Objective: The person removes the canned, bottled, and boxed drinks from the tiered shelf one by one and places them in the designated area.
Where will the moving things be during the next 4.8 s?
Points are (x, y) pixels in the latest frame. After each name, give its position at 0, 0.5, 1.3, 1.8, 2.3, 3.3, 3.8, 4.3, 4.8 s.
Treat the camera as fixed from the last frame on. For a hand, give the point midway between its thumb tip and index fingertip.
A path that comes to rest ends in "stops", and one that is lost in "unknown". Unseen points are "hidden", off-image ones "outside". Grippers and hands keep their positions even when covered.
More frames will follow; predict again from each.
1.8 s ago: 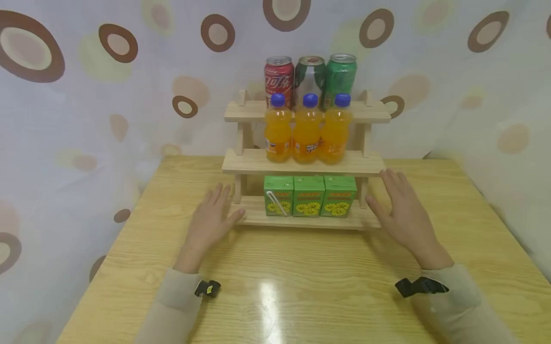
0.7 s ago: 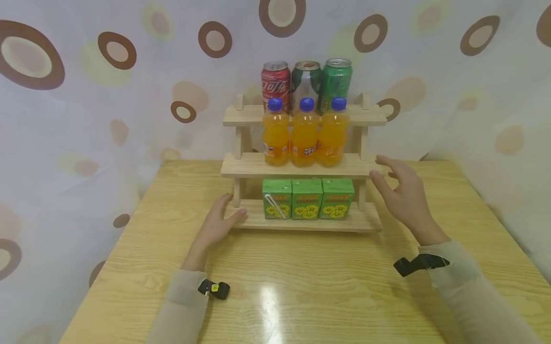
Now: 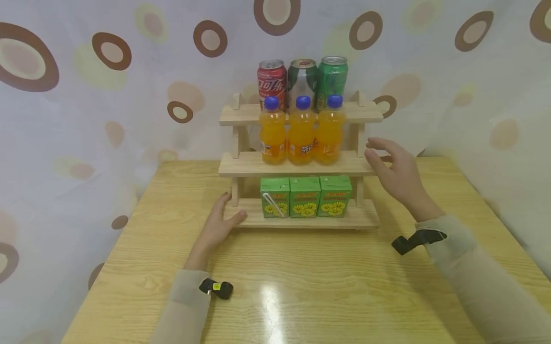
right hand: (369, 146) (367, 133) (364, 120) (365, 109) (364, 99) (355, 84) (347, 77) (337, 75) (333, 76)

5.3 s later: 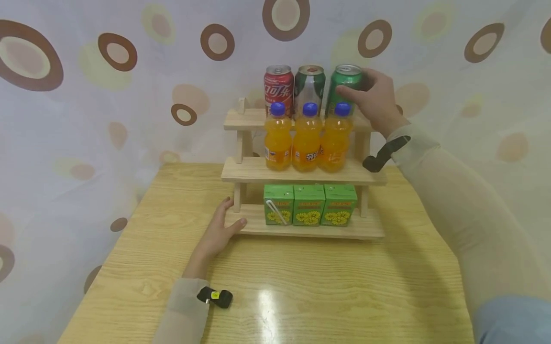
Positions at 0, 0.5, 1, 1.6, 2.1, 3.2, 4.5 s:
green soda can: (345, 90) (357, 92) (373, 96) (387, 106) (399, 119) (413, 138) (415, 151)
right hand: (346, 82) (358, 82) (374, 85) (388, 94) (403, 106) (417, 126) (419, 140)

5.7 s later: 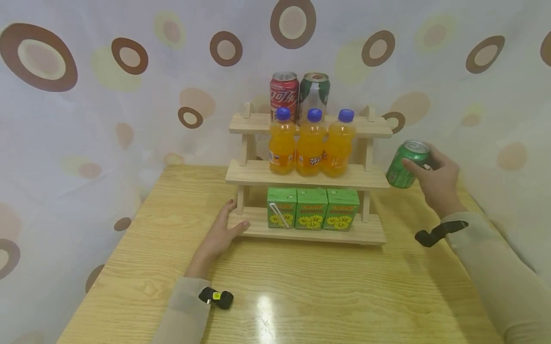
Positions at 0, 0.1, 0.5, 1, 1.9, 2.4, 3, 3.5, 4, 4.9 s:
green soda can: (407, 163) (406, 164) (403, 165) (398, 167) (391, 168) (388, 170) stops
right hand: (413, 152) (410, 152) (406, 154) (399, 157) (392, 161) (391, 163) (391, 165) (391, 165) (395, 165) (405, 169)

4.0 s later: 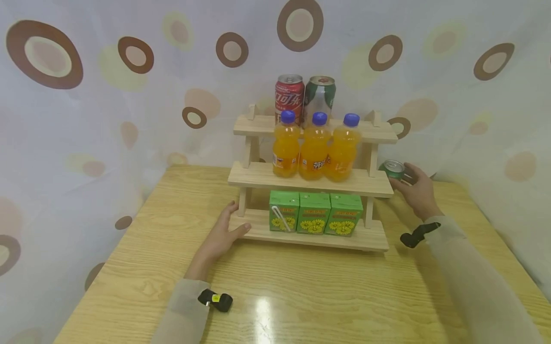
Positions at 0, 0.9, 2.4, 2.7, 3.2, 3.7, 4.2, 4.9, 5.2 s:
right hand: (400, 171) (410, 174) (421, 172) (422, 169) (414, 164) (402, 160) (394, 153) (383, 143) (379, 138)

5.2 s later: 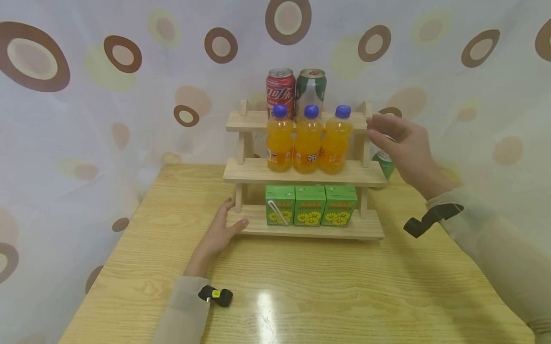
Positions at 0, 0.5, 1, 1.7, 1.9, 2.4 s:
right hand: (371, 129) (365, 118) (357, 106) (346, 90) (343, 86) (334, 80)

